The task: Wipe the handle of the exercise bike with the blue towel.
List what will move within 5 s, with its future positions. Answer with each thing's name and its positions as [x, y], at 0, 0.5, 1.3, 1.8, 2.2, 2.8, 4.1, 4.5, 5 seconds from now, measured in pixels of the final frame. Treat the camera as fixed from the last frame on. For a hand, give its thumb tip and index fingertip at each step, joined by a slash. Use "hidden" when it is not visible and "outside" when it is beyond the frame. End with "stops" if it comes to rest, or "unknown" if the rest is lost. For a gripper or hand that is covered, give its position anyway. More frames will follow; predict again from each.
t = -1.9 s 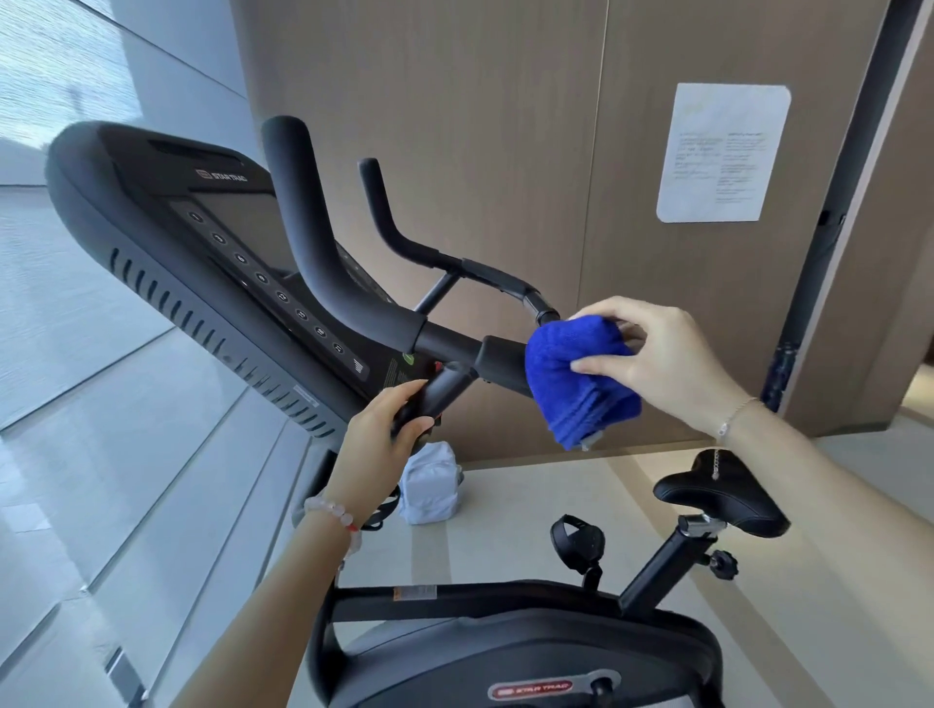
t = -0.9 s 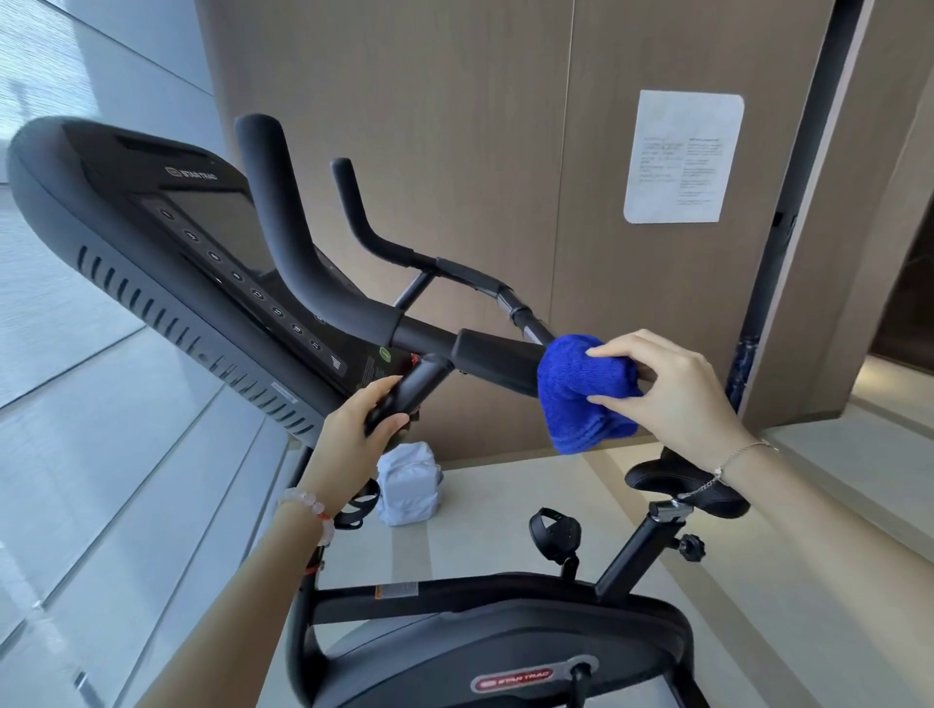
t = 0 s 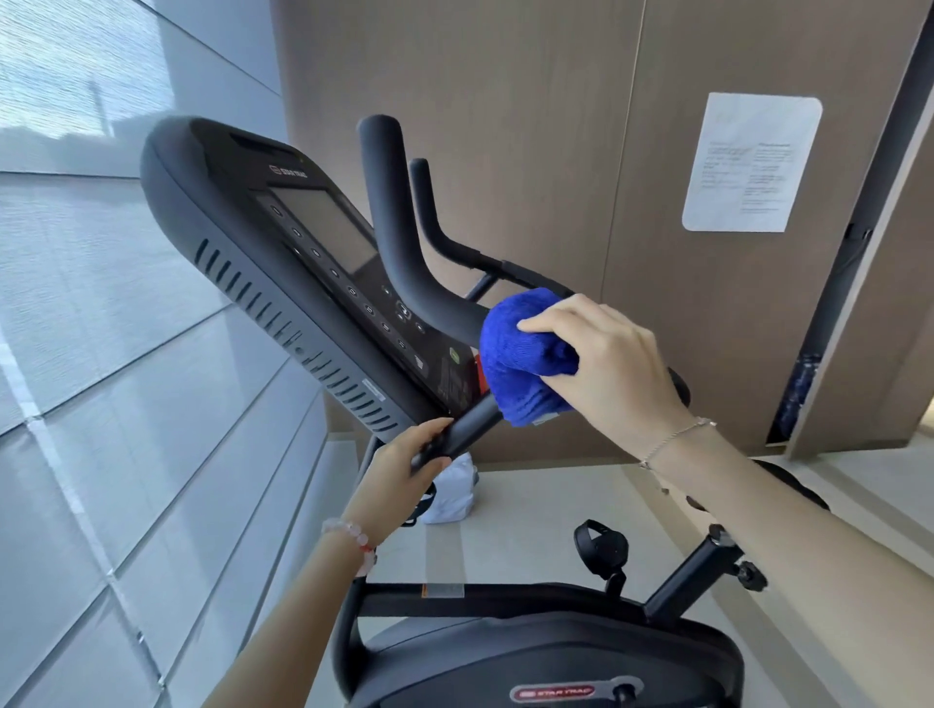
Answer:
blue towel: [522, 356] [621, 388] [609, 347] [695, 370] [705, 374] [728, 399] [554, 461] [542, 433] [483, 491]
left hand: [444, 457]/[452, 421] [455, 447]/[457, 414] [509, 411]/[498, 378] [512, 411]/[500, 379] [512, 408]/[501, 378] [512, 409]/[499, 381] [435, 468]/[445, 433] [429, 472]/[442, 438] [406, 493]/[416, 465]
right hand: [563, 365]/[528, 328] [631, 396]/[627, 350] [608, 334]/[598, 295] [698, 364]/[685, 333] [700, 371]/[692, 336] [725, 401]/[728, 357] [564, 467]/[589, 431] [552, 430]/[558, 413] [493, 483]/[497, 468]

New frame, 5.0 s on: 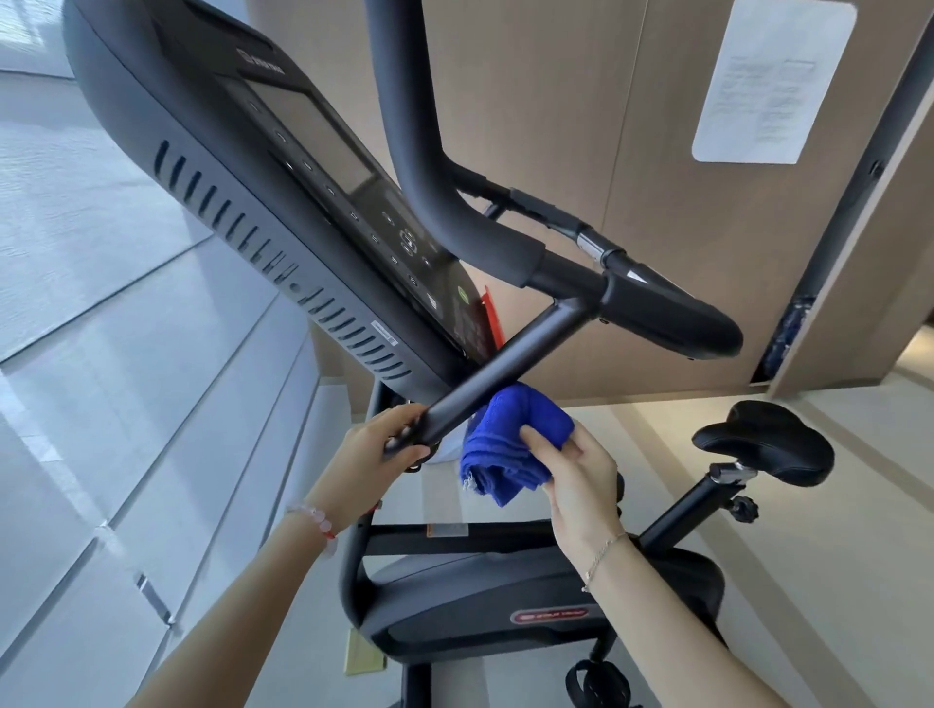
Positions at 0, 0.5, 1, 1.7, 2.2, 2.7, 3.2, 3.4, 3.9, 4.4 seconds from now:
blue towel: [511, 442] [549, 377] [480, 380] [532, 386] [705, 323] [756, 344] [753, 350] [785, 349] [796, 334] [771, 318]
left hand: [423, 445]/[433, 415] [424, 438]/[436, 410] [417, 440]/[430, 412] [431, 432]/[441, 408] [526, 365]/[526, 324] [535, 361]/[530, 325] [534, 359]/[529, 325] [536, 360]/[534, 326] [530, 361]/[523, 317] [527, 368]/[517, 325]
right hand: [522, 434]/[526, 418] [564, 394]/[585, 343] [499, 420]/[477, 358] [537, 385]/[568, 339] [707, 324]/[748, 275] [757, 350]/[807, 306] [754, 364]/[798, 327] [783, 357]/[833, 321] [798, 330]/[834, 285] [771, 308]/[796, 265]

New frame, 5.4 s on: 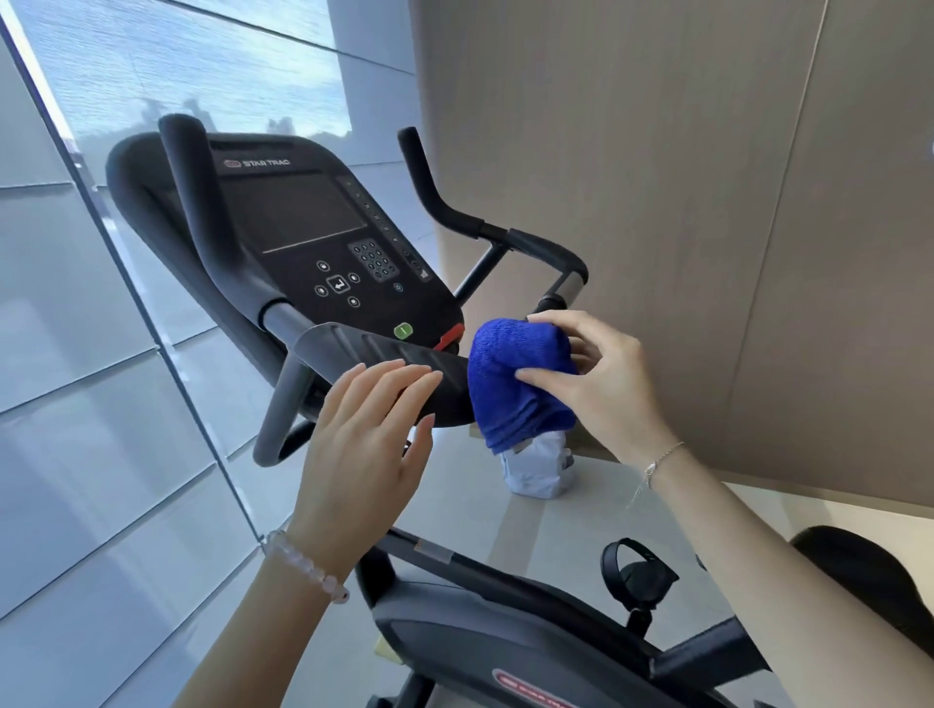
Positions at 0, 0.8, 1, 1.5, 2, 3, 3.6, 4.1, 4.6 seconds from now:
blue towel: [517, 382] [550, 338] [528, 348] [564, 314] [560, 320] [577, 312] [542, 379] [553, 362] [572, 330]
left hand: [425, 411]/[430, 374] [463, 409]/[457, 382] [479, 400]/[466, 376] [509, 380]/[487, 368] [513, 370]/[485, 367] [515, 371]/[487, 364] [491, 419]/[483, 382] [483, 428]/[481, 384] [521, 382]/[487, 376]
right hand: [518, 376]/[524, 324] [549, 332]/[547, 298] [524, 340]/[514, 299] [564, 306]/[558, 277] [562, 319]/[560, 286] [579, 311]/[584, 283] [548, 386]/[568, 356] [560, 361]/[577, 353] [576, 326]/[592, 326]

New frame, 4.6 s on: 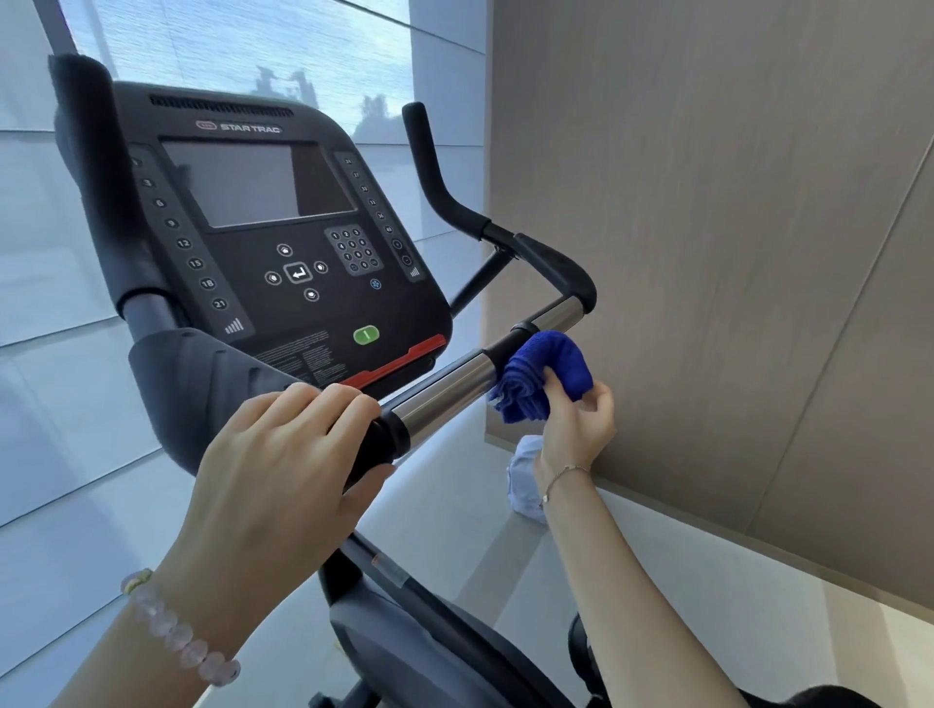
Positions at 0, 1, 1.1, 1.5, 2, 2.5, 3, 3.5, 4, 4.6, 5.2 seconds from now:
blue towel: [540, 374] [545, 373] [531, 385] [470, 428] [431, 469] [497, 572] outside outside hidden outside outside
left hand: [385, 456]/[359, 433] [384, 462]/[363, 420] [379, 463]/[362, 426] [307, 496]/[312, 445] [267, 497]/[291, 451] [265, 504]/[288, 462] [428, 635]/[447, 582] outside outside outside outside
right hand: [544, 370]/[569, 372] [551, 369]/[574, 368] [536, 380]/[561, 377] [476, 429]/[505, 404] [433, 477]/[467, 434] [499, 573]/[531, 526] outside/[726, 687] outside unknown

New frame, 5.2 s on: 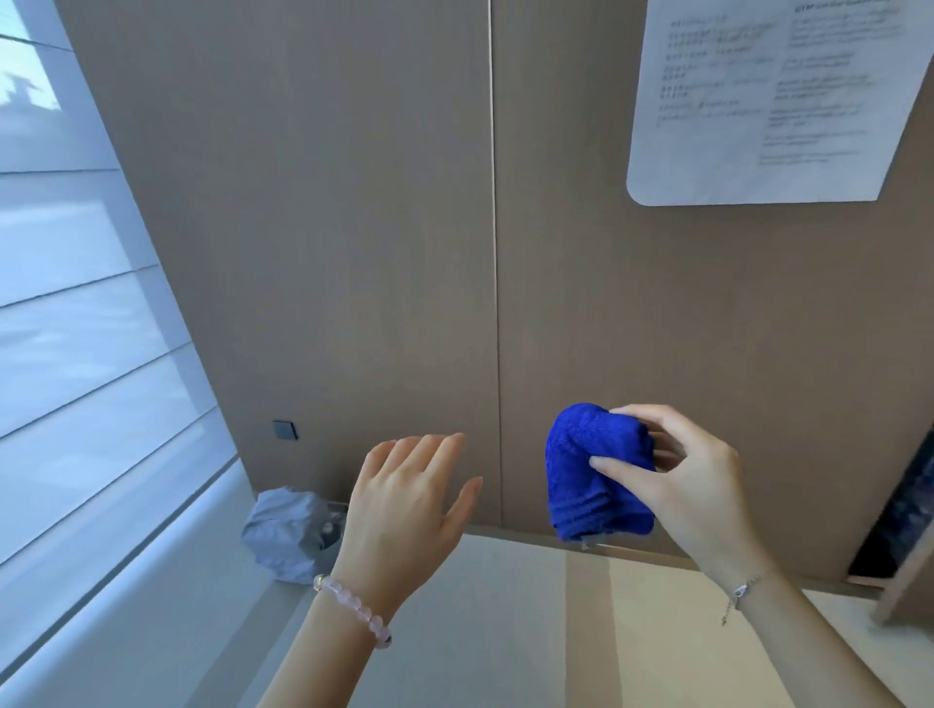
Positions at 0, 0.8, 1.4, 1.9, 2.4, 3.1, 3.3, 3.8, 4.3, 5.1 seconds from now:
blue towel: [597, 472] [315, 341] [93, 362] [9, 352] outside outside outside outside outside outside
left hand: [474, 477]/[460, 451] [258, 378]/[235, 375] [3, 400]/outside outside outside outside outside outside outside outside
right hand: [593, 464]/[606, 422] [310, 342]/[306, 312] [88, 363]/[76, 332] [1, 352]/outside outside outside outside outside outside outside

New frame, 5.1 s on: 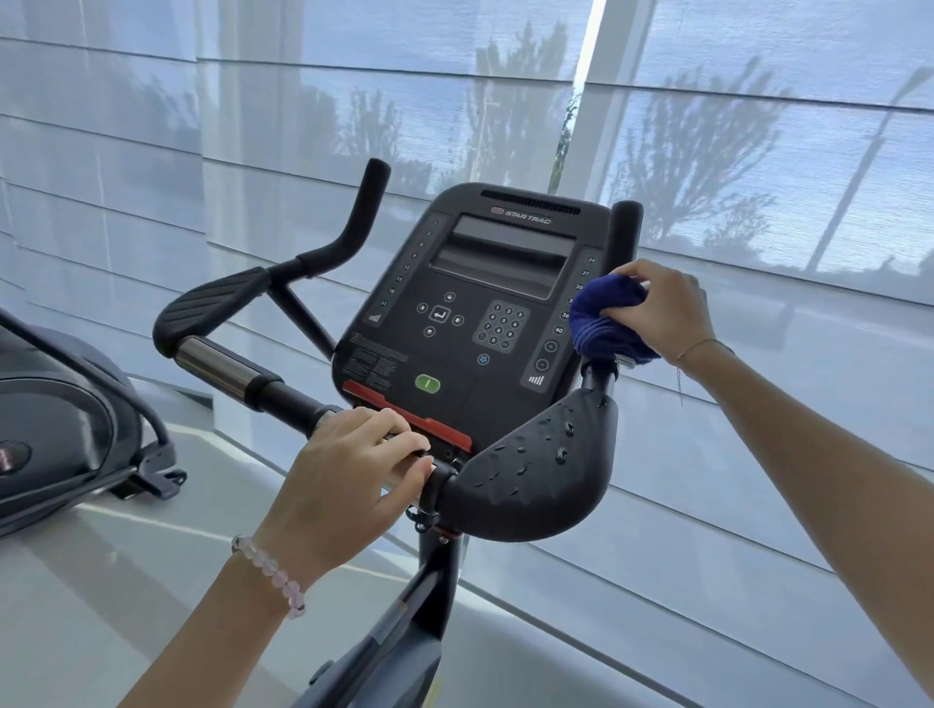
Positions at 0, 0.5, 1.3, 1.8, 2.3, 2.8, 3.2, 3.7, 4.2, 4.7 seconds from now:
blue towel: [609, 320] [619, 231] [576, 334] [600, 290] [637, 339] [628, 354] [624, 358] [634, 367] [642, 341] [648, 234]
right hand: [607, 310]/[606, 280] [630, 226]/[629, 201] [576, 341]/[564, 307] [628, 282]/[605, 259] [637, 337]/[640, 306] [626, 340]/[633, 318] [628, 348]/[633, 324] [636, 360]/[659, 350] [641, 334]/[662, 325] [655, 219]/[680, 208]

